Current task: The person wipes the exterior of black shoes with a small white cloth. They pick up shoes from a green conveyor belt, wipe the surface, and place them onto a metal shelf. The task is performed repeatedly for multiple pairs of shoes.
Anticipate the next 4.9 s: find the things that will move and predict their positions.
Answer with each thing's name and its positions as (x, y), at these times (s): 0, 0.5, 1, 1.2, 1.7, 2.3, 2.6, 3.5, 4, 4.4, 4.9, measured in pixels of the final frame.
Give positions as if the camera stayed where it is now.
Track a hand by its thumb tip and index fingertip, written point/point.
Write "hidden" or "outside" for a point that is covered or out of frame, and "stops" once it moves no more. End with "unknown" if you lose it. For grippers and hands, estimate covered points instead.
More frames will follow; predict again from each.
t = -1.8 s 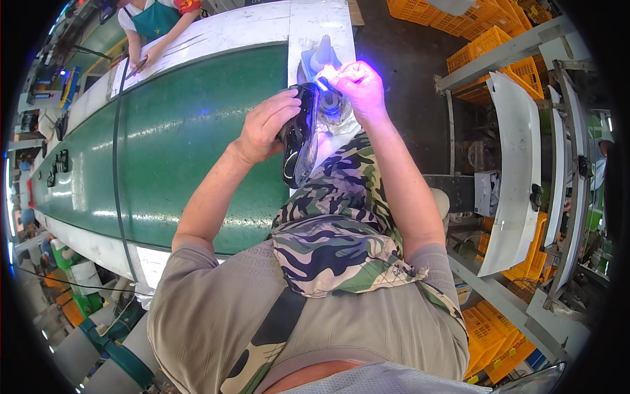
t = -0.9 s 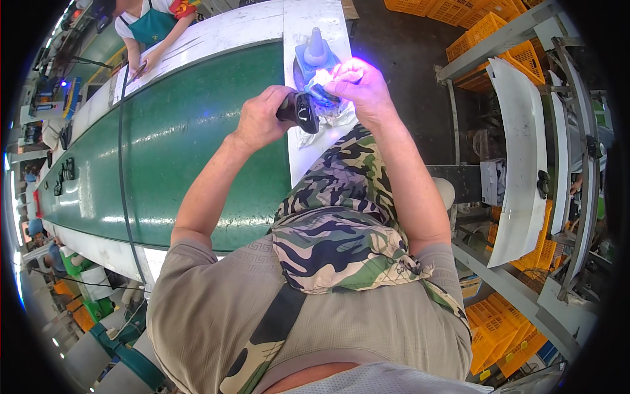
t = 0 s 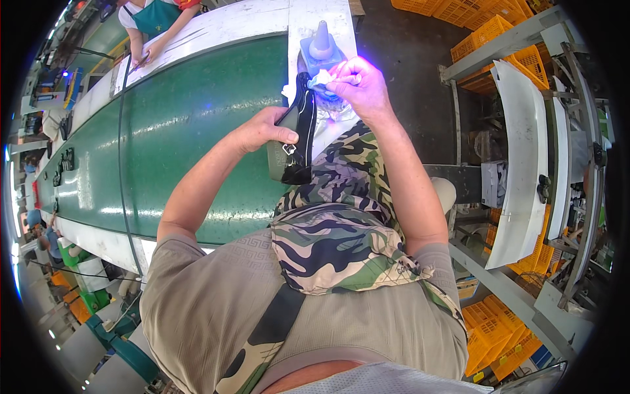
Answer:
black patent shoe: (297, 133) (295, 126) (291, 126) (291, 126) (291, 127) (287, 122) (287, 116) hidden hidden hidden hidden
small white cloth-wrapped applicator: (323, 79) (318, 104) (318, 116) (319, 115) (321, 113) (325, 107) (338, 102) (415, 143) (425, 142) (431, 143) (423, 148)
left hand: (295, 139)/(304, 126) (290, 111)/(301, 115) (284, 105)/(299, 111) (280, 109)/(296, 117) (283, 119)/(305, 119) (285, 115)/(305, 111) (286, 115)/(313, 114) unknown
right hand: (328, 85)/(339, 81) (321, 109)/(332, 104) (324, 118)/(337, 112) (324, 119)/(338, 112) (328, 116)/(341, 112) (329, 114)/(342, 110) (340, 110)/(350, 105) (414, 146)/(419, 149) (415, 142)/(419, 144) (425, 143)/(426, 146) (423, 149)/(423, 152)

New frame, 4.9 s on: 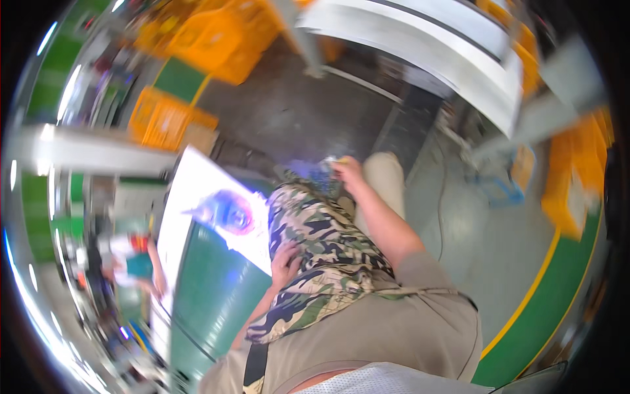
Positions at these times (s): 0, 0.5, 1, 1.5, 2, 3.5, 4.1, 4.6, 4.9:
small white cloth-wrapped applicator: (329, 163) (338, 162) (288, 157) (270, 195) (254, 229) (254, 227) (255, 222) (254, 205) (274, 194)
left hand: (298, 256)/(295, 246) (307, 239)/(305, 235) (180, 319)/(182, 301) (151, 392)/(150, 382) (192, 375)/(194, 362) outside (274, 296)/(265, 298) (284, 253)/(286, 254) (287, 249)/(291, 252)
right hand: (330, 164)/(334, 164) (347, 153)/(346, 154) (302, 145)/(300, 146) (249, 204)/(248, 205) (260, 210)/(261, 208) (264, 211)/(261, 209) (259, 204)/(260, 204) (262, 198)/(264, 197) (279, 195)/(287, 194)

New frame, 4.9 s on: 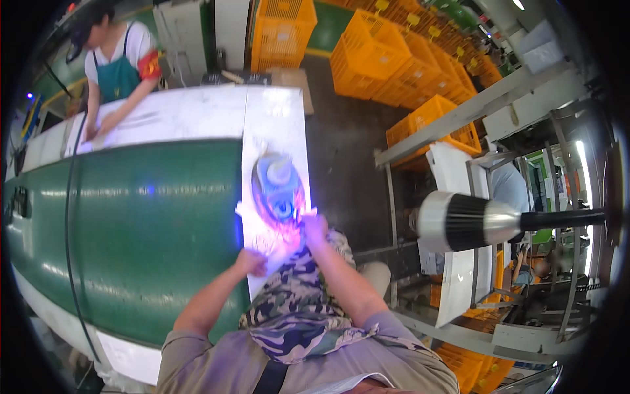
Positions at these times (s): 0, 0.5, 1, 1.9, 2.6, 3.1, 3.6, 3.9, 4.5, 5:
left hand: (266, 258)/(264, 263) (263, 255)/(262, 258) (112, 269)/(113, 270) (244, 279)/(238, 270) (273, 273)/(269, 272) (289, 262)/(286, 266) (271, 270)/(268, 267) (256, 293)/(256, 286) (247, 306)/(255, 311) (316, 304)/(322, 290)
right hand: (303, 216)/(306, 221) (308, 221)/(313, 220) (316, 239)/(320, 234) outside (298, 258)/(299, 254) (308, 238)/(311, 233) stops

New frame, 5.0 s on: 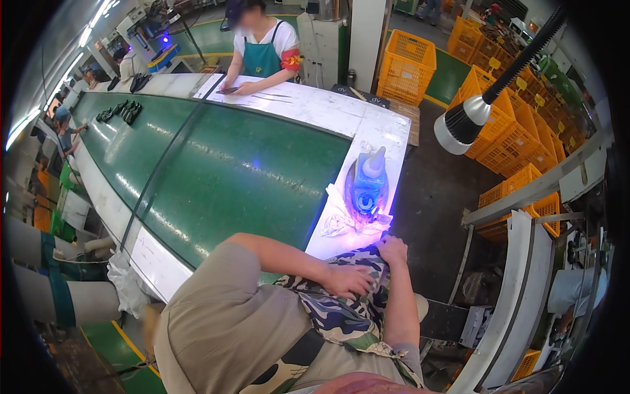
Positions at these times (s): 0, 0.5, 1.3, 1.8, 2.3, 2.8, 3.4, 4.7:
right hand: (379, 244)/(384, 243) (381, 243)/(383, 242) (398, 237)/(398, 236) (366, 225)/(366, 221) (372, 224)/(370, 222) (487, 270)/(484, 266) unknown

